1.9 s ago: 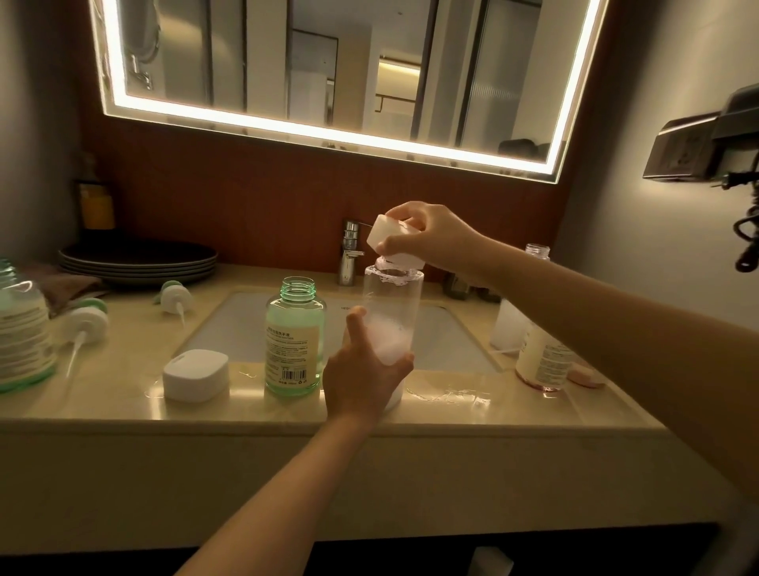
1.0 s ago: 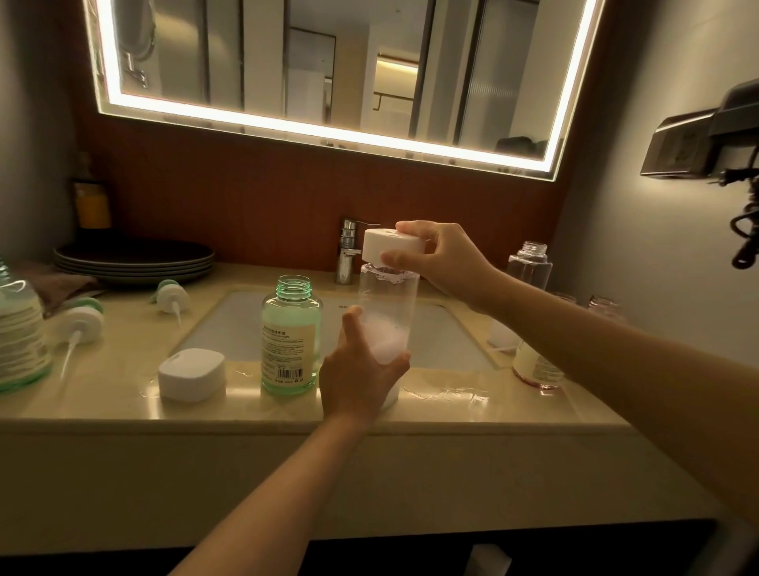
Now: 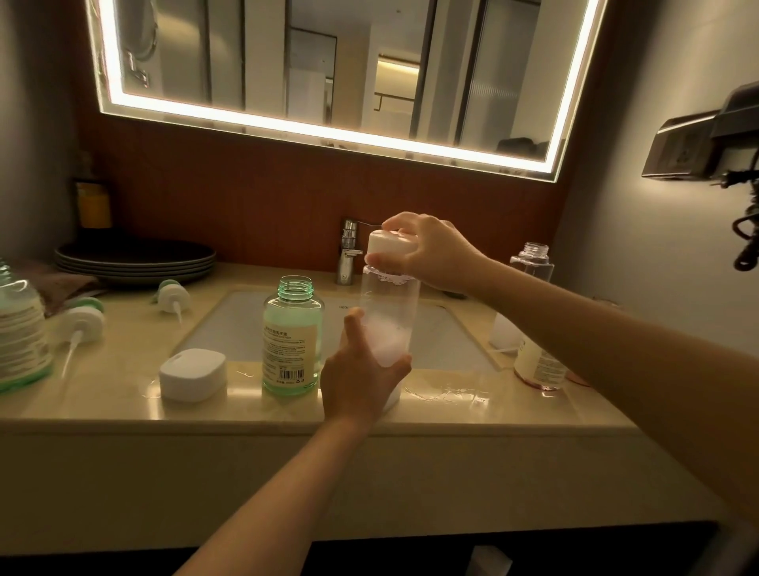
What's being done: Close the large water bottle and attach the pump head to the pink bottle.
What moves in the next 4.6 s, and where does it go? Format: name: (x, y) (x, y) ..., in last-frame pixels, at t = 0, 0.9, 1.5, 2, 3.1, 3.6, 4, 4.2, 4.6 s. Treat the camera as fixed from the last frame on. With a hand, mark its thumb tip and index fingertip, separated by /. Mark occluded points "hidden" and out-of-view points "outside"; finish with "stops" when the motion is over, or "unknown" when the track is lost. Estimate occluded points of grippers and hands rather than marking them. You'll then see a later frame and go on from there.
tall clear water bottle: (385, 330) (386, 332) (386, 332) (386, 333) (387, 332) (387, 331) (386, 331) (387, 333) (359, 347)
white square bottle cap: (393, 249) (392, 249) (393, 250) (391, 251) (393, 252) (394, 255) (392, 254) (392, 256) (365, 258)
left hand: (411, 350)/(363, 306) (412, 351)/(363, 309) (411, 352)/(363, 311) (411, 352)/(363, 310) (409, 353)/(363, 312) (410, 353)/(361, 312) (409, 353)/(362, 311) (409, 353)/(361, 311) (386, 368)/(336, 318)
right hand: (363, 255)/(378, 223) (370, 254)/(377, 210) (363, 242)/(384, 202) (364, 251)/(375, 213) (360, 251)/(393, 238) (371, 253)/(386, 242) (357, 248)/(414, 257) (357, 242)/(413, 254) (404, 186)/(410, 246)

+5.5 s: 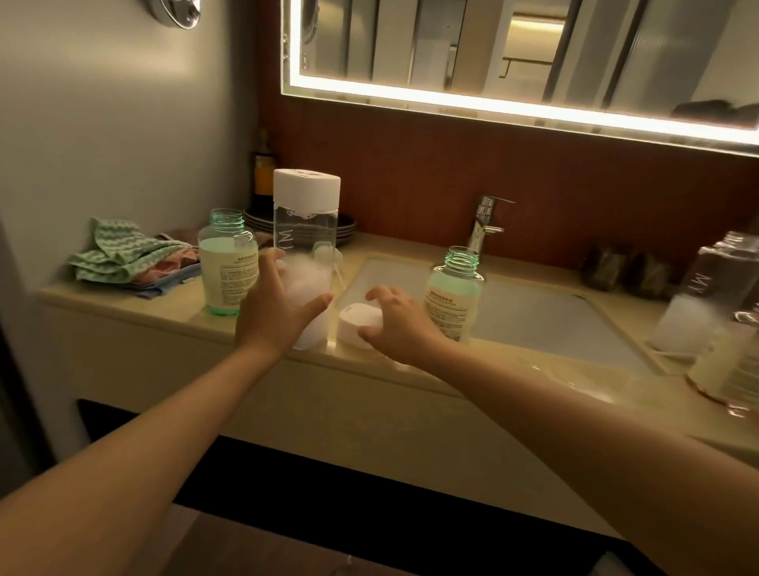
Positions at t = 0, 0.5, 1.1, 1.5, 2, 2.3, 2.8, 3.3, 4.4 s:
tall clear water bottle: (305, 271) (309, 264) (331, 275) stops
tall clear water bottle: (702, 299) (702, 299) (702, 299) (702, 299) (702, 299) (702, 300) (685, 284) (637, 324) (635, 328)
white square bottle cap: (361, 323) (354, 314) (431, 297) (659, 283) outside outside (728, 206) (676, 236) (680, 241)
left hand: (330, 293)/(283, 250) (337, 285)/(284, 237) (356, 269)/(325, 217) (559, 296)/(540, 251) (703, 299)/(670, 262) (728, 303)/(691, 264) (724, 277)/(691, 243) (675, 315)/(642, 274) (680, 327)/(633, 278)
right hand: (356, 325)/(364, 291) (336, 324)/(353, 288) (409, 314)/(420, 257) (633, 290)/(653, 245) outside (744, 222)/outside (711, 203)/(722, 184) (658, 233)/(659, 212) (651, 232)/(651, 202)

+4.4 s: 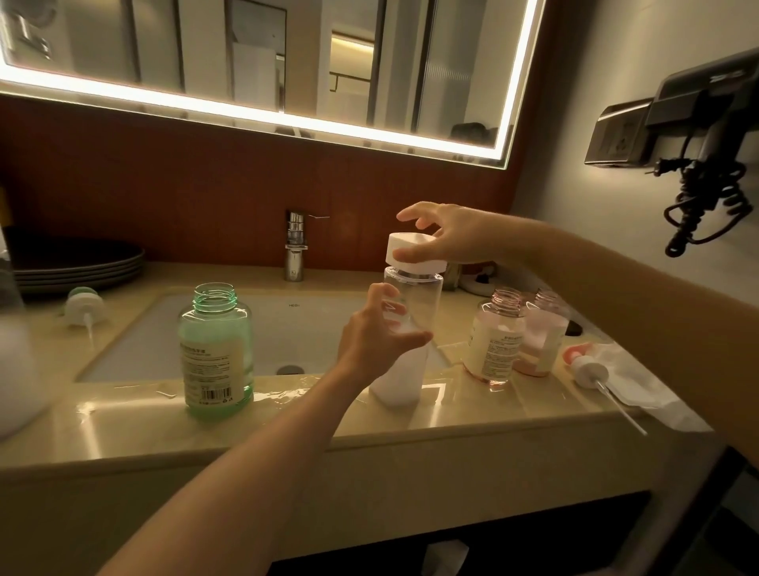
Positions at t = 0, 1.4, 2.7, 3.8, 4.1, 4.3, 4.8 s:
right hand: (388, 248)/(395, 217) (398, 253)/(392, 231) (401, 262)/(389, 231) (388, 262)/(394, 236) (376, 248)/(413, 239) (375, 245)/(413, 235) (461, 201)/(481, 242)

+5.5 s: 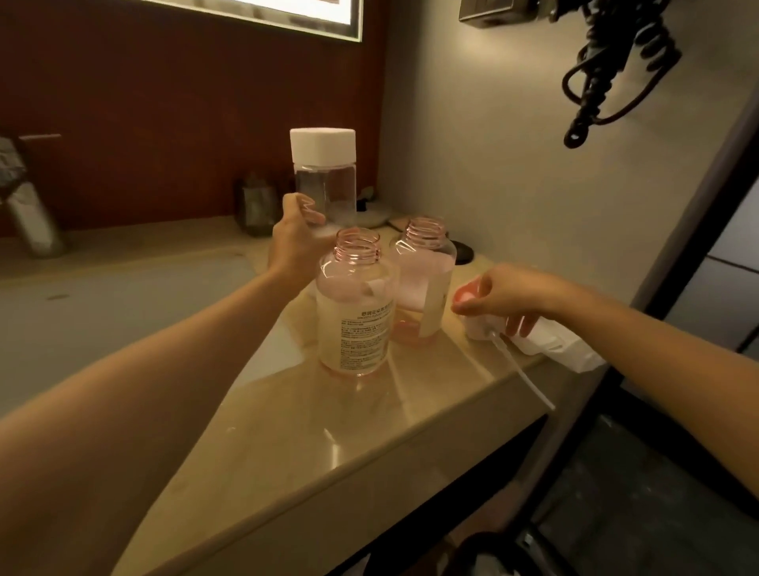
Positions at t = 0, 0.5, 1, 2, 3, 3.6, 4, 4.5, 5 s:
pink soap bottle: (356, 309) (356, 309) (357, 323) (268, 354) (270, 368) stops
pink and white pump head: (478, 315) (491, 291) (450, 202) (195, 203) (218, 264) (210, 269) stops
left hand: (330, 219)/(321, 207) (298, 221)/(267, 216) (401, 333)/(333, 259) (312, 375)/(206, 297) stops
right hand: (450, 308)/(475, 307) (464, 283)/(487, 283) (413, 188)/(446, 209) (210, 209)/(252, 172) (220, 277)/(258, 240) (213, 249)/(219, 236) (208, 252)/(218, 247) (201, 247)/(229, 242) (204, 246)/(224, 245)

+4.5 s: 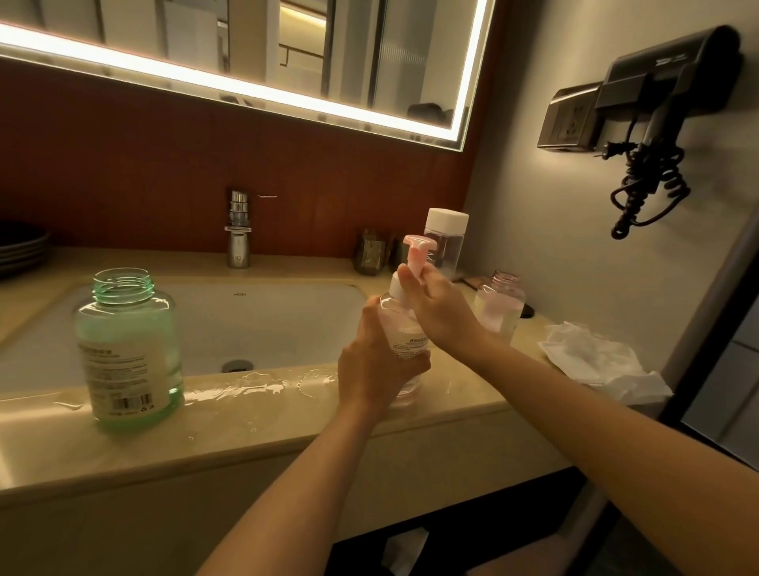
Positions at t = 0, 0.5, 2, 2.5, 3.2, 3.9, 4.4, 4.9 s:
right hand: (399, 264)/(398, 267) (401, 264)/(397, 267) (402, 267)/(399, 268) (389, 271)/(403, 273) (390, 280)/(409, 259) (398, 278)/(400, 264) (403, 276)/(405, 267) (456, 274)/(459, 285)

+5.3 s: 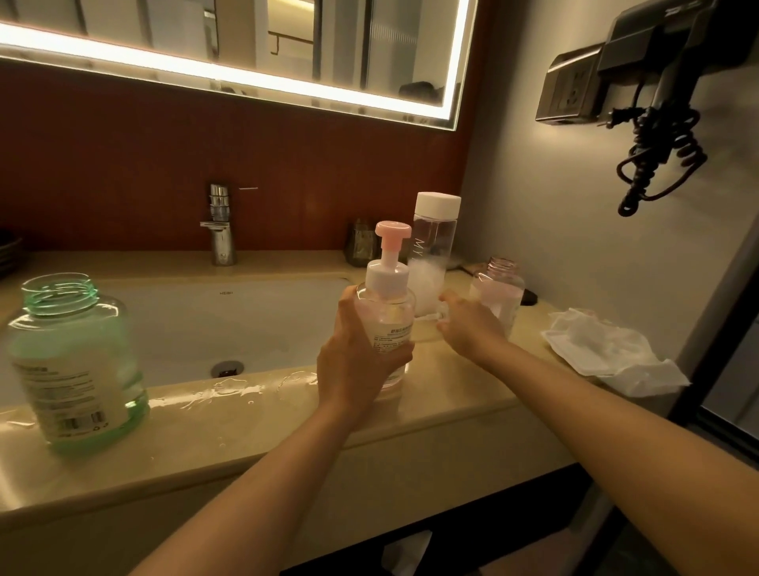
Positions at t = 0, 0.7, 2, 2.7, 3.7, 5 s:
pink soap bottle: (383, 338) (381, 334) (429, 298) stops
pink soap bottle: (496, 299) (496, 299) (525, 294) (511, 316) (499, 321) (488, 327)
pink and white pump head: (389, 262) (387, 263) (442, 242) stops
pink and white pump head: (444, 311) (456, 260) (616, 181) (529, 228) (502, 245) (492, 263)
left hand: (413, 342)/(357, 285) (411, 345)/(359, 286) (520, 297)/(479, 254) (520, 318)/(478, 274) (511, 335)/(467, 284) (508, 339)/(463, 289)
right hand: (440, 314)/(438, 295) (429, 248)/(437, 250) (559, 227)/(565, 208) (499, 281)/(490, 266) (492, 286)/(474, 273) (492, 241)/(491, 227)

